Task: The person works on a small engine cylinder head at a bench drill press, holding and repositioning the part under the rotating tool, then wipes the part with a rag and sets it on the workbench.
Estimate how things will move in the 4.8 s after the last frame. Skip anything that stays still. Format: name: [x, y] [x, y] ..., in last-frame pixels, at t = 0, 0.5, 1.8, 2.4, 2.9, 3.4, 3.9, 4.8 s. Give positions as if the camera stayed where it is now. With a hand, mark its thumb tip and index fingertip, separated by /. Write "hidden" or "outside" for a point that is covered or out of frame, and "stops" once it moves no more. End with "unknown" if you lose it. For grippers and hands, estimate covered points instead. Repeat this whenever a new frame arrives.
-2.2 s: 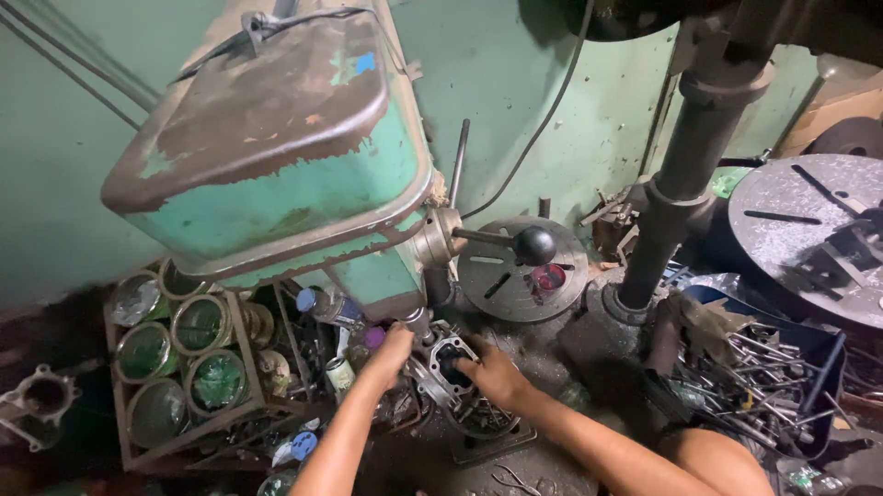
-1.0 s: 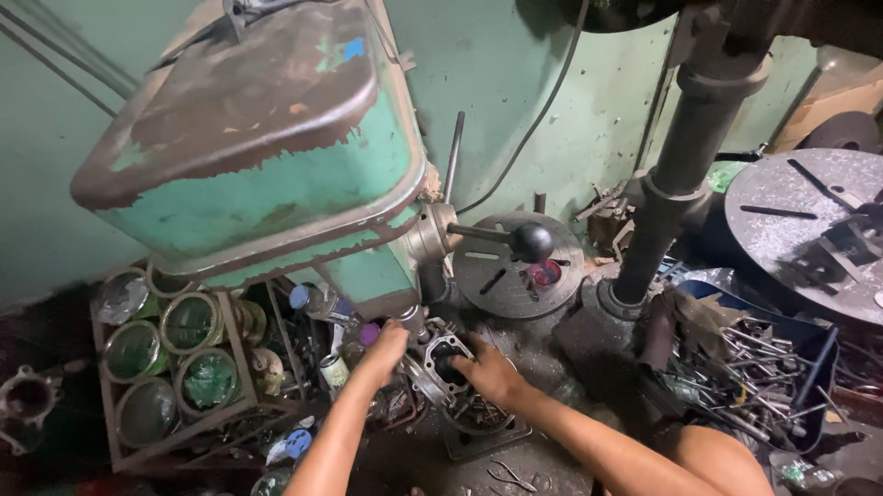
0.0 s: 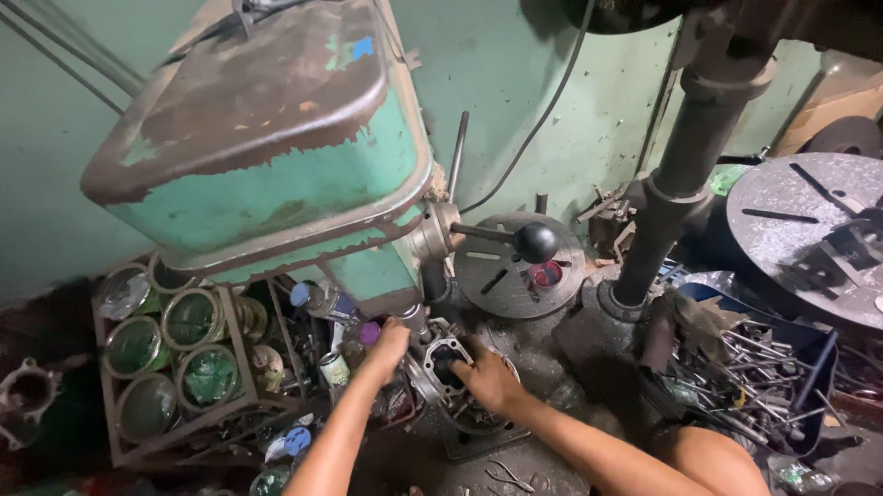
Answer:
aluminium engine cylinder head: [443, 366] [447, 377] [485, 387] [484, 398] [488, 407] [506, 391] [523, 417] [571, 382]
left hand: [418, 311]/[429, 315] [433, 331]/[434, 339] [250, 198]/[259, 196] [301, 211]/[299, 203] [289, 211]/[290, 210] [458, 381]/[490, 395] [504, 385]/[511, 390] [551, 444]/[516, 365]
right hand: [454, 364]/[463, 337] [460, 378]/[461, 355] [499, 388]/[530, 351] [496, 399]/[522, 358] [497, 412]/[516, 366] [525, 428]/[527, 348] [547, 440]/[532, 372] [610, 356]/[567, 363]

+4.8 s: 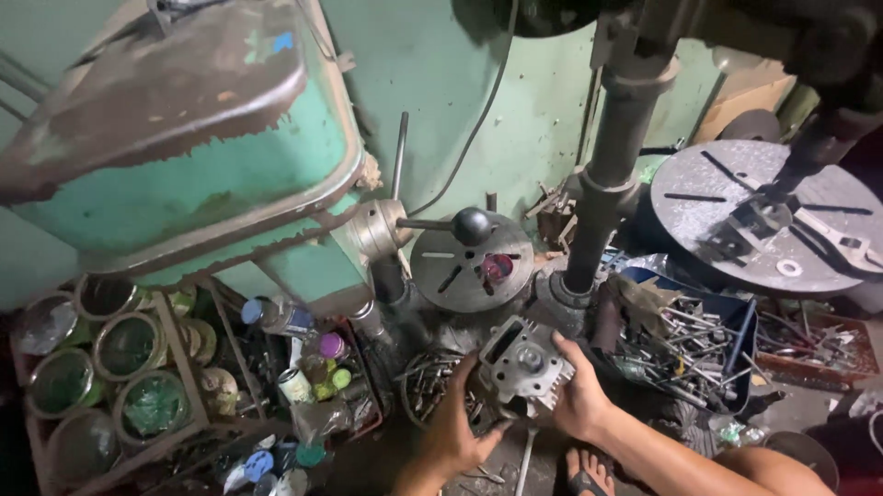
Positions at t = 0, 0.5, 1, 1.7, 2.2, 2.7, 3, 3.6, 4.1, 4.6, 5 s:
aluminium engine cylinder head: [523, 366] [529, 367] [502, 367] [468, 390] [463, 379] [477, 381] [467, 382] [535, 386] [589, 436] [583, 439] [571, 452]
grey striped rag: [673, 420] [673, 420] [673, 420] [673, 420] [673, 420] [673, 420] [673, 420] [673, 420] [673, 420] [673, 420] [716, 420]
small engine valve: hidden hidden hidden hidden hidden [489, 371] [495, 364] [576, 306] [637, 310] [668, 286] [669, 282]
left hand: [507, 428]/[469, 355] [496, 418]/[472, 365] [527, 440]/[449, 346] [495, 429]/[437, 347] [478, 406]/[424, 340] [499, 417]/[432, 347] [497, 406]/[431, 346] [534, 403]/[488, 339] [580, 468]/[556, 401] [576, 428]/[573, 419] [643, 429]/[634, 408]
right hand: [558, 337]/[520, 349] [552, 337]/[504, 350] [546, 344]/[492, 359] [509, 403]/[496, 371] [536, 336]/[524, 353] [516, 353]/[494, 365] [501, 371]/[508, 346] [568, 326]/[582, 303] [628, 340]/[633, 316] [654, 319]/[650, 304] [655, 323]/[655, 310]

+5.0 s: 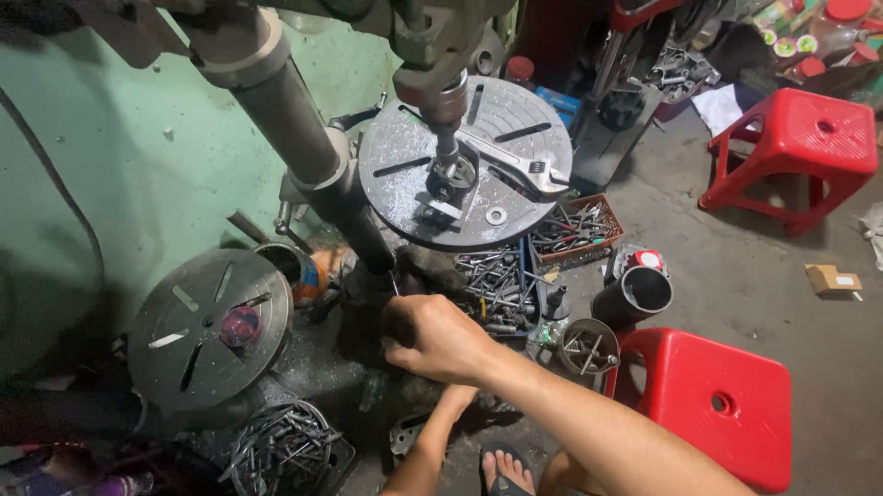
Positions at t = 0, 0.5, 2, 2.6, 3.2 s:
grey striped rag: [494, 400] [442, 417] outside outside outside
small engine valve: [395, 292] [397, 330] [364, 420] [371, 387] hidden
left hand: [488, 381]/[478, 362] [388, 393]/[422, 390] [268, 423]/[280, 407] [342, 427]/[349, 403] [315, 419]/[320, 404]
right hand: [392, 348]/[393, 329] [393, 349]/[392, 310] [378, 435]/[357, 403] [363, 411]/[358, 413] [348, 436]/[378, 412]

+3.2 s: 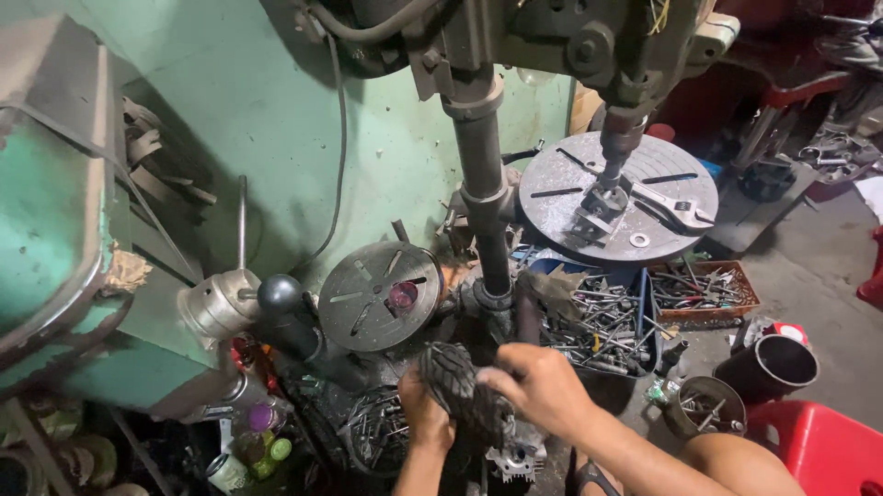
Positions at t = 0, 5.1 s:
right hand: [482, 381]/[507, 372] [478, 388]/[479, 371]

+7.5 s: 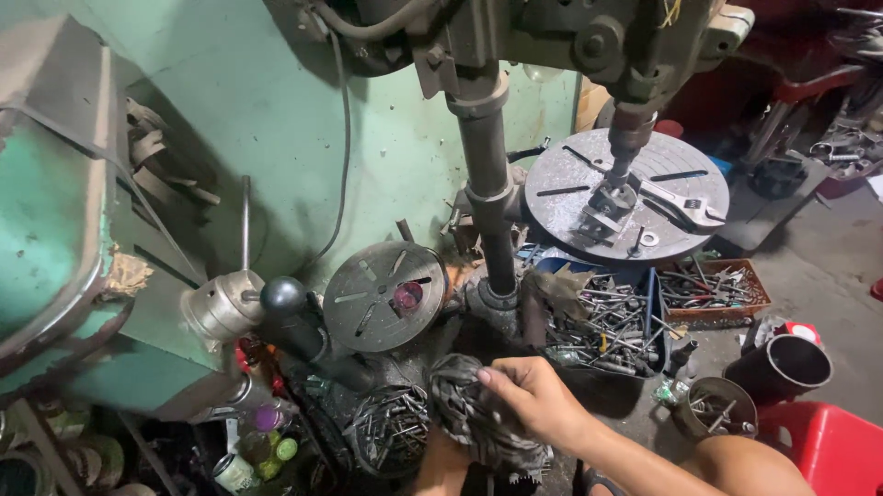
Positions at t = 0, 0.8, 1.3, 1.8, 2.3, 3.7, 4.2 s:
grey striped rag: [480, 413] [464, 415] [425, 423] [337, 464] [357, 473] [336, 476] [342, 471]
right hand: [482, 377]/[483, 402] [476, 391]/[477, 390] [435, 408]/[433, 398] [361, 460]/[356, 445] [347, 477]/[352, 462] [351, 479]/[344, 466] [352, 482]/[344, 464]

